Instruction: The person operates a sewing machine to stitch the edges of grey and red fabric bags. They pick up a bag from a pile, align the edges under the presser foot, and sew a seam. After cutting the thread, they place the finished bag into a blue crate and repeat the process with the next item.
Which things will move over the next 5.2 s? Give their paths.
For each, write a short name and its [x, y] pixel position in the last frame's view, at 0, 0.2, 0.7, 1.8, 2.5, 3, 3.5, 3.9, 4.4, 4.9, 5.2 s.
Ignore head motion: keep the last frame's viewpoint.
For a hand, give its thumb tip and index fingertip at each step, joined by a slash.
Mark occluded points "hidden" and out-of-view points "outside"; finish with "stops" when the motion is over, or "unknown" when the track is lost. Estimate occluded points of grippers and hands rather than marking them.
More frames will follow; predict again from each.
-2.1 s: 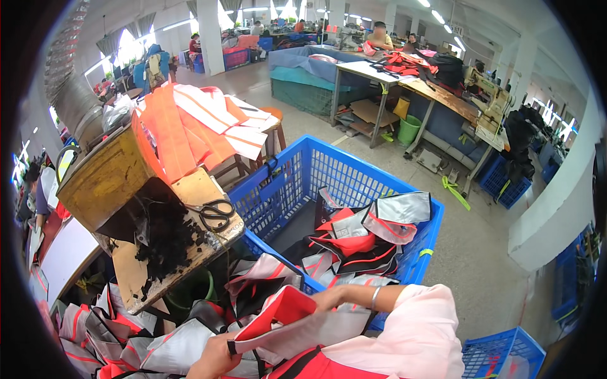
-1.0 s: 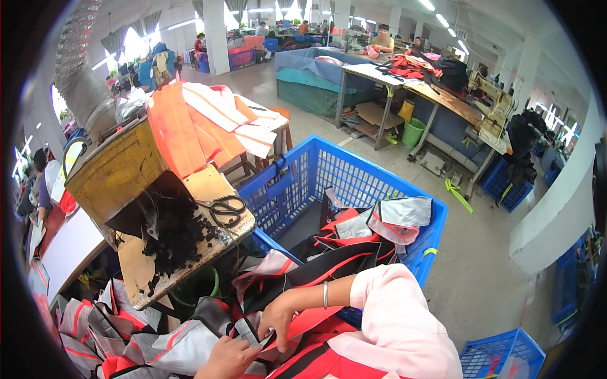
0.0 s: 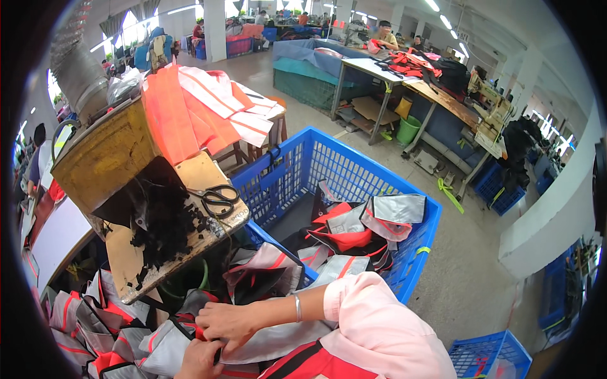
grey and red fabric panel: [285, 334] [295, 328] [317, 303] [200, 276] [189, 256] [184, 252] [263, 261] [309, 241] [285, 257] stops
grey and red fabric panel: [171, 349] [176, 348] [206, 348] [165, 306] [159, 297] [158, 296] [161, 308] [189, 332] [204, 331] [233, 324] [248, 299]
grey and red fabric panel: hidden hidden hidden hidden hidden hidden hidden hidden hidden [134, 374] [151, 376]
left hand: [227, 356]/[223, 346] [221, 370]/[219, 360] [224, 336]/[226, 333] [160, 262]/[164, 263] [152, 240]/[156, 243] [148, 238]/[151, 240] [155, 274]/[159, 270] [236, 307]/[232, 306] [278, 346]/[272, 342] outside outside
right hand: [229, 350]/[216, 338] [242, 358]/[236, 351] [249, 319]/[245, 316] [179, 247]/[179, 244] [167, 229]/[171, 227] [163, 225]/[167, 224] [264, 227]/[272, 221] [334, 162]/[329, 160] [231, 324]/[236, 329] [263, 302]/[264, 306] [273, 274]/[273, 268]

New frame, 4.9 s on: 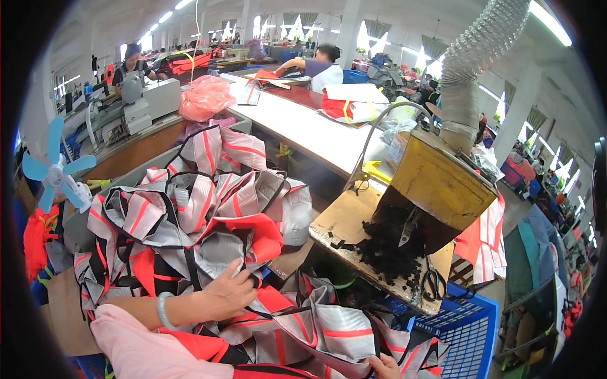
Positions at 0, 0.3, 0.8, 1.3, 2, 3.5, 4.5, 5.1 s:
grey and red fabric panel: [337, 336] [353, 337] [348, 360] [359, 366] [377, 320] [381, 296] [393, 341] [393, 341]
grey and red fabric panel: [237, 244] [264, 279] [281, 314] [296, 340] [343, 297] [341, 266] [316, 316] [331, 319]
left hand: [245, 312]/[251, 295] [295, 352]/[280, 342] [404, 366]/[392, 357] [375, 357]/[388, 333] [375, 283]/[377, 277] [379, 248]/[375, 243] [340, 299]/[346, 293] [362, 301]/[366, 296]
right hand: [371, 356]/[365, 357] [388, 350]/[389, 348] [428, 338]/[428, 341] [382, 341]/[388, 344] [389, 302]/[396, 292] [403, 268]/[405, 265] [320, 337]/[330, 327] [422, 303]/[429, 293]

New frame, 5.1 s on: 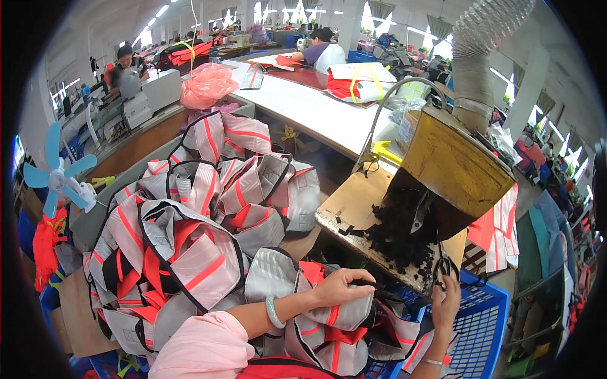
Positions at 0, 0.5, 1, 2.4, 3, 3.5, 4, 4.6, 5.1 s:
black-handled scissors: [444, 267] [448, 273] [398, 316] [386, 319] [378, 310] [427, 308] [446, 260] [450, 270] [450, 270]
grey and red fabric panel: [337, 311] [340, 312] [346, 318] [351, 302] [349, 308] [346, 299] [345, 290] [349, 258] [353, 258]
left hand: [370, 292]/[374, 286] [372, 289]/[376, 284] [379, 300]/[382, 295] [378, 279]/[378, 275] [376, 286]/[375, 284] [369, 275]/[370, 272] [371, 263]/[373, 259] [392, 221]/[391, 216] [396, 226]/[394, 223]
right hand: [432, 291]/[440, 281] [449, 288]/[457, 282] [379, 319]/[386, 313] [367, 329]/[388, 319] [360, 321]/[381, 316] [422, 308]/[428, 310] [433, 269]/[444, 267] [373, 251]/[365, 247] [375, 256]/[366, 251]

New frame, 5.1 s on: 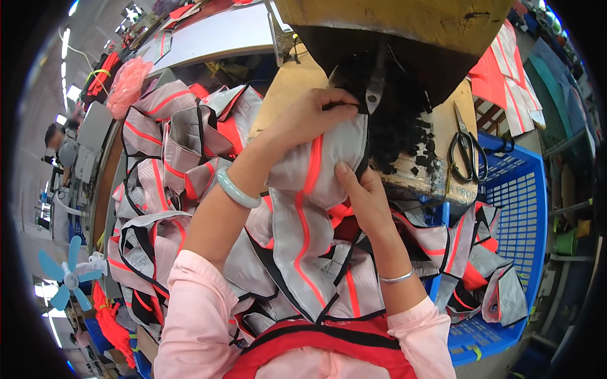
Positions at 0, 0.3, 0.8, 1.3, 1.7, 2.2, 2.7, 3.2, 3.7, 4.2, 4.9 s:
grey and red fabric panel: [311, 180] [310, 180] [352, 269] [407, 287] [372, 276] [353, 264] [346, 267] [364, 219] [363, 186] [363, 172] [407, 259]
grey and red fabric panel: hidden hidden hidden hidden hidden hidden hidden [276, 240] [271, 213] [275, 205] [342, 271]
left hand: [352, 112]/[352, 108] [343, 118]/[343, 113] [329, 243]/[343, 240] [407, 277]/[410, 271] [364, 254]/[379, 253] [333, 226]/[341, 217] [336, 222]/[334, 207] [348, 175]/[346, 162] [356, 135]/[353, 129] [357, 126]/[353, 119] [357, 207]/[357, 189]
right hand: [340, 165]/[329, 161] [332, 173]/[326, 170] [374, 283]/[366, 263] [398, 280]/[429, 254] [360, 276]/[381, 263] [362, 236]/[370, 220] [356, 242]/[358, 215] [380, 182]/[382, 172] [380, 136]/[376, 134] [382, 128]/[380, 126] [426, 265]/[406, 222]

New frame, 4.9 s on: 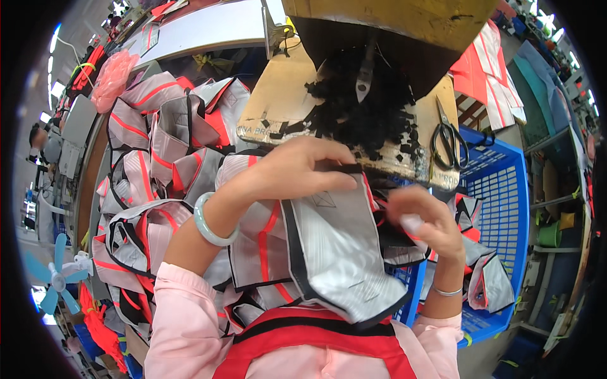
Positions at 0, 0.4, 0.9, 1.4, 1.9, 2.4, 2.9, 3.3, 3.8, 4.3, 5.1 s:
black-handled scissors: [447, 138] [447, 138] [447, 138] [447, 138] [447, 138] [447, 138] [447, 138] [447, 138] [447, 138] [451, 193] [367, 236]
grey and red fabric panel: [337, 251] [370, 276] [397, 262] [379, 266] [392, 221] [392, 211] [393, 209] [433, 262] [409, 232] stops
grey, red and black fabric panel: hidden [276, 251] [313, 255] [297, 243] [317, 189] [316, 173] [317, 165] [314, 235] [359, 256] [348, 248] [346, 259]
left hand: [349, 188]/[347, 172] [325, 218]/[331, 199] [349, 212]/[349, 197] [329, 189]/[327, 178] [342, 125]/[339, 122] [339, 105]/[339, 107] [331, 91]/[332, 93] [313, 158]/[316, 151] [344, 190]/[345, 177] [345, 180]/[342, 172] [347, 191]/[347, 187]
right hand: [418, 240]/[395, 203] [387, 253]/[387, 238] [452, 249]/[480, 214] [365, 197]/[363, 192] [372, 131]/[376, 135] [366, 115]/[364, 120] [375, 106]/[374, 115] [481, 223]/[479, 212] [462, 166]/[467, 155] [451, 200]/[459, 190] [363, 254]/[379, 235]

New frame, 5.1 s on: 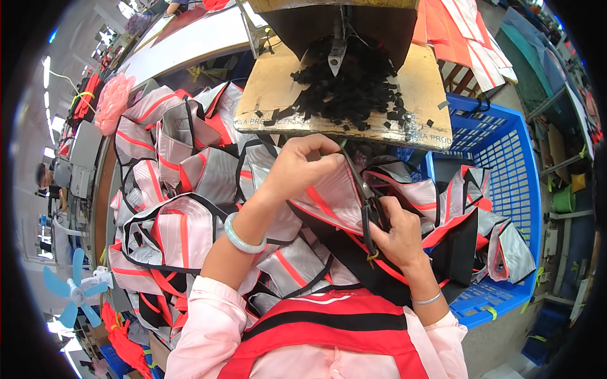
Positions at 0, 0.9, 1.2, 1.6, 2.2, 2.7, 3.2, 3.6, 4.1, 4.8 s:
black-handled scissors: [366, 204] [415, 97] [425, 105] stops
grey, red and black fabric panel: [346, 227] [344, 178] [348, 179] [362, 219] [405, 235] [393, 264] [389, 259] [431, 252] [389, 228] [395, 166]
grey and red fabric panel: hidden hidden hidden hidden [345, 171] [346, 202] [339, 190] [320, 226] [291, 233] [290, 175]
left hand: [337, 160]/[338, 158] [322, 83]/[320, 78] [324, 98]/[323, 95] [289, 172]/[291, 163] [332, 218]/[335, 204] [349, 244]/[362, 229] [333, 216]/[332, 211] [334, 217]/[333, 210] [331, 192]/[328, 182] [325, 119]/[322, 113]
right hand: [365, 223]/[379, 202] [408, 106]/[414, 93] [377, 124]/[380, 115] [348, 208]/[348, 199] [389, 226]/[402, 201] [381, 247]/[377, 246] [444, 223]/[450, 196] [368, 229]/[374, 212] [359, 191]/[364, 185] [354, 119]/[354, 123]

